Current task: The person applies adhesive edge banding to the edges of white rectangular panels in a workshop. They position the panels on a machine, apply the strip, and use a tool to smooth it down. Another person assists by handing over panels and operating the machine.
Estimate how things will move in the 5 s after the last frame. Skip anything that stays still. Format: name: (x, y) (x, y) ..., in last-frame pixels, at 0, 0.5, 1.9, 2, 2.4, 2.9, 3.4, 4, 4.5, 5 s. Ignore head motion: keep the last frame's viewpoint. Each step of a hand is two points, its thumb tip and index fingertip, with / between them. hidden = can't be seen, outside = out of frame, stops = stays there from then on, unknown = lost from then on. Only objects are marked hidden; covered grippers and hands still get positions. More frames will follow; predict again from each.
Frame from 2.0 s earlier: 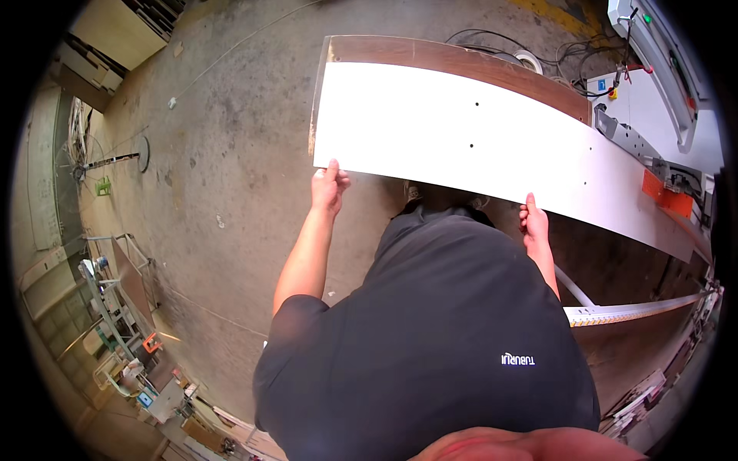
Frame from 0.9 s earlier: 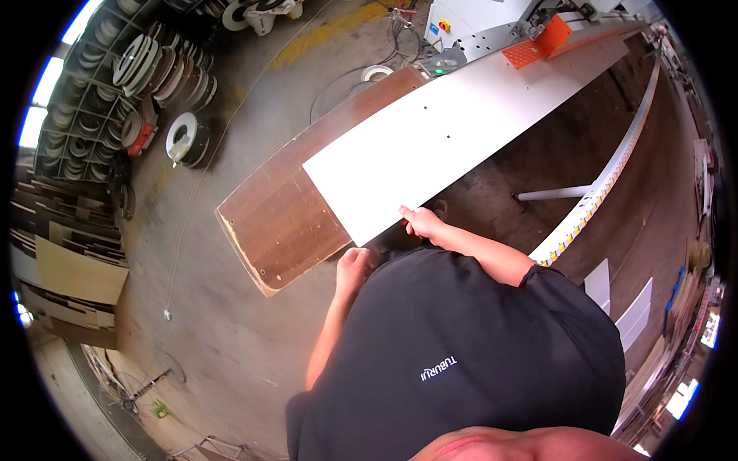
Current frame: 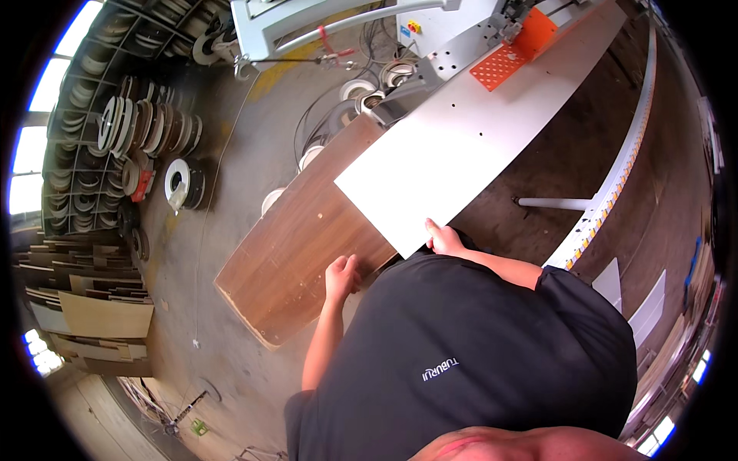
long white drilled panel: (479, 119) (506, 102) hidden hidden hidden hidden hidden hidden hidden hidden
long white drilled panel: (647, 311) (647, 311) (647, 311) (647, 311) (492, 434) (493, 435) (493, 435) (493, 434) (493, 433) (488, 431)
left hand: (353, 255)/(355, 269) (345, 253)/(346, 266) (458, 389)/(458, 383) (466, 400)/(464, 395) (473, 404)/(472, 400) (473, 407)/(472, 404) (469, 412)/(469, 407) (463, 417)/(463, 413) (458, 420)/(460, 416) (453, 427)/(456, 430)
right hand: (426, 219)/(426, 242) (459, 183)/(455, 208) (399, 436)/(400, 432) (389, 441)/(391, 437) (387, 444)/(387, 440) (386, 443)/(387, 440) (388, 444)/(389, 440) stops

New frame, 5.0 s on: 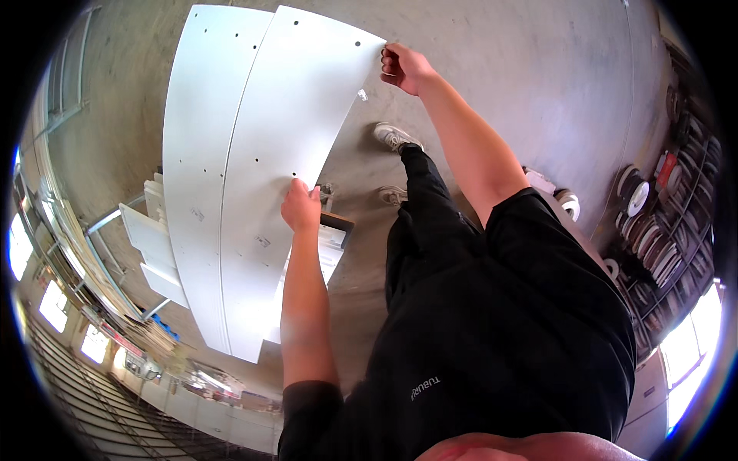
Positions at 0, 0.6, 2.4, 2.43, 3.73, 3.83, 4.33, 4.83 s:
long white drilled panel: (261, 236) (262, 239) (267, 239) (266, 242) (259, 285) (261, 286) (253, 286) (253, 286)
scrap of white edge banding: (383, 58) (385, 104) (396, 414) (401, 406) (349, 314) stops
left hand: (317, 190)/(305, 190) (320, 186)/(308, 190) (398, 410)/(396, 406) (403, 401)/(400, 396) (412, 280)/(407, 276) (425, 271)/(419, 265) (408, 274)/(408, 269) (361, 259)/(364, 254)
right hand: (386, 49)/(387, 57) (406, 123)/(408, 132) (374, 21)/(381, 16) (371, 35)/(380, 32) (324, 182)/(328, 182) (325, 183)/(328, 183) (362, 207)/(370, 202) (370, 159)/(386, 154)

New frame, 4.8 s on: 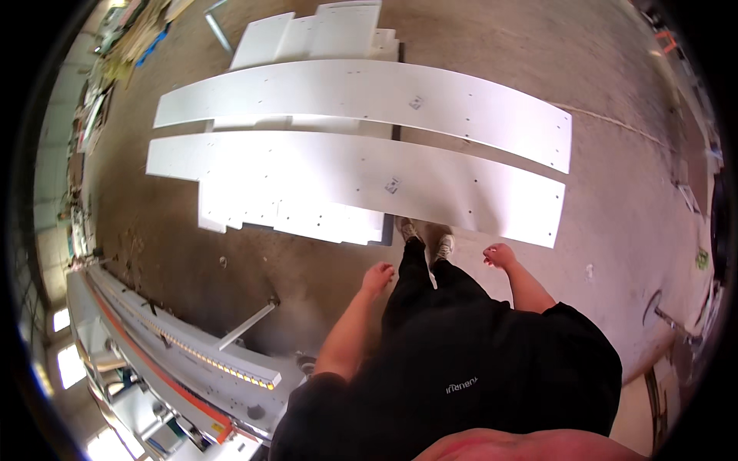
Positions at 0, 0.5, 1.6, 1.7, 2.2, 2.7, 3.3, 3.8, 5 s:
long white drilled panel: (367, 90) (367, 90) (387, 109) (398, 120) (364, 155) (336, 227) (381, 357) (386, 392) (356, 446)
left hand: (393, 269)/(393, 270) (390, 207)/(392, 212) (342, 160)/(354, 158) (324, 154)/(336, 149) (357, 196)/(368, 184) (398, 284)/(408, 262) (423, 384)/(421, 374) (426, 432)/(419, 429) (438, 443)/(435, 437)
right hand: (482, 251)/(485, 259) (479, 221)/(479, 225) (605, 210)/(587, 191) (618, 247)/(603, 228) unknown

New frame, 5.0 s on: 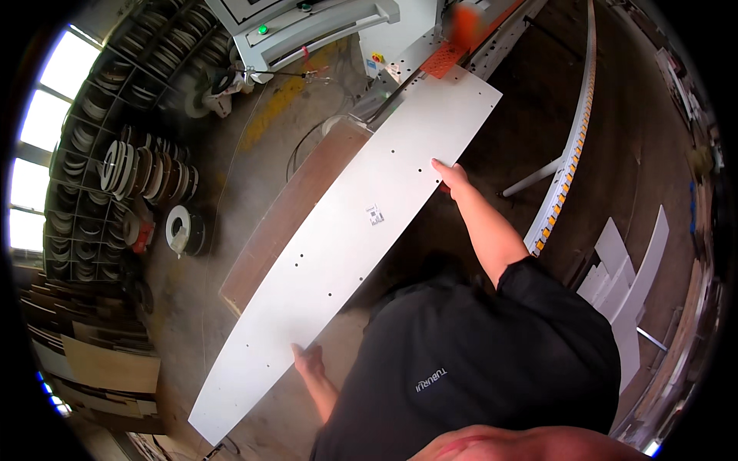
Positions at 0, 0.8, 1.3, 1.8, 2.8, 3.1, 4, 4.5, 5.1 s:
long white drilled panel: (340, 240) (336, 221) (350, 192) (379, 179) (353, 202) (359, 205) (358, 202) (369, 199) (345, 216)
left hand: (292, 345)/(301, 340) (290, 345)/(303, 351) (299, 334)/(313, 337) (326, 301)/(339, 303) (308, 318)/(321, 318) (321, 304)/(334, 306) (303, 327)/(315, 327) (335, 294)/(347, 294) (304, 328)/(313, 327)
right hand: (435, 161)/(442, 166) (425, 148)/(430, 159) (438, 134)/(440, 142) (460, 108)/(462, 112) (393, 211)/(403, 225) (417, 182)/(424, 197) (388, 216)/(396, 231) (423, 174)/(430, 187) (398, 203)/(406, 217)

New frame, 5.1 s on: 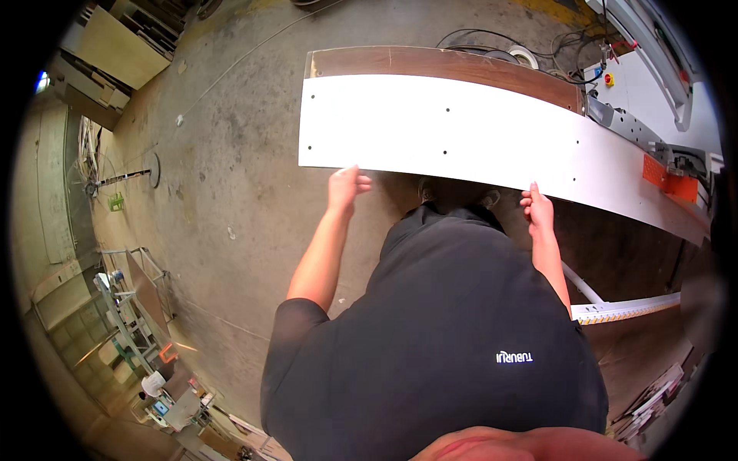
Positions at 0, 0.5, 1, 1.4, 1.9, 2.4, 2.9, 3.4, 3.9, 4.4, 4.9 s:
long white drilled panel: (496, 136) (558, 157) (579, 165) (595, 167) (615, 175) (642, 189) (649, 198) (659, 208) (659, 208) (659, 208) hidden
black utility knife: hidden hidden hidden hidden hidden hidden hidden hidden (688, 96) (505, 359) (422, 368)
left hand: (355, 165)/(363, 172) (348, 164)/(353, 175) (405, 167)/(408, 181) (452, 172)/(449, 188) (501, 182)/(492, 192) (558, 164)/(547, 171) (575, 179)/(564, 184) unknown
right hand: (534, 183)/(523, 195) (532, 184)/(520, 196) (561, 189)/(548, 201) (511, 178)/(498, 192) (526, 181)/(510, 196) (563, 192)/(549, 205) (596, 200)/(583, 211) (572, 258)/(565, 253) (401, 289)/(395, 287) (382, 320)/(379, 313) (338, 290)/(335, 285)

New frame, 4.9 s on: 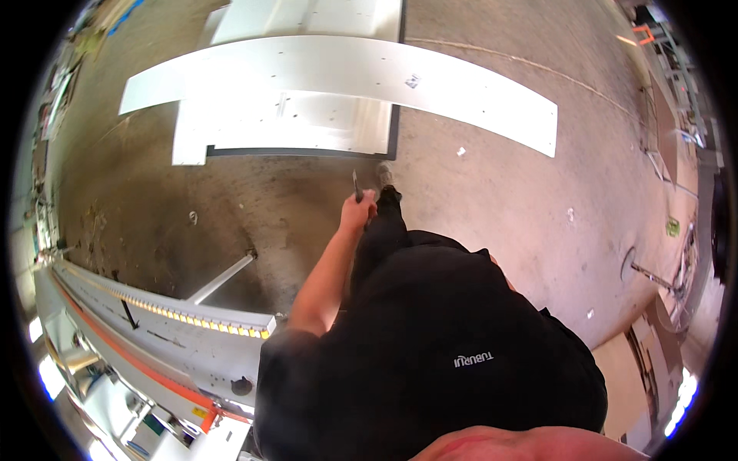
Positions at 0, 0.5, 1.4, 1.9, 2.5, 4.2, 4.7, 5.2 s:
long white drilled panel: (340, 67) (340, 67) (444, 123) (449, 108) (450, 107) (437, 96) (414, 83) (399, 82)
black utility knife: (357, 191) (414, 120) (455, 179) (462, 165) (455, 163) (446, 158) (459, 214) (381, 172)
left hand: (371, 191)/(375, 196) (425, 118)/(424, 129) (457, 173)/(452, 175) (463, 164)/(459, 167) (456, 155)/(454, 160) (446, 151)/(443, 150) (464, 207)/(458, 211) (395, 168)/(379, 170)
right hand: (473, 258)/(475, 256) (535, 213)/(534, 219) (479, 110)/(485, 108) (468, 101)/(469, 101) (443, 91)/(451, 92) (444, 88)/(451, 88) (452, 74)/(462, 73) (474, 74)/(480, 73)

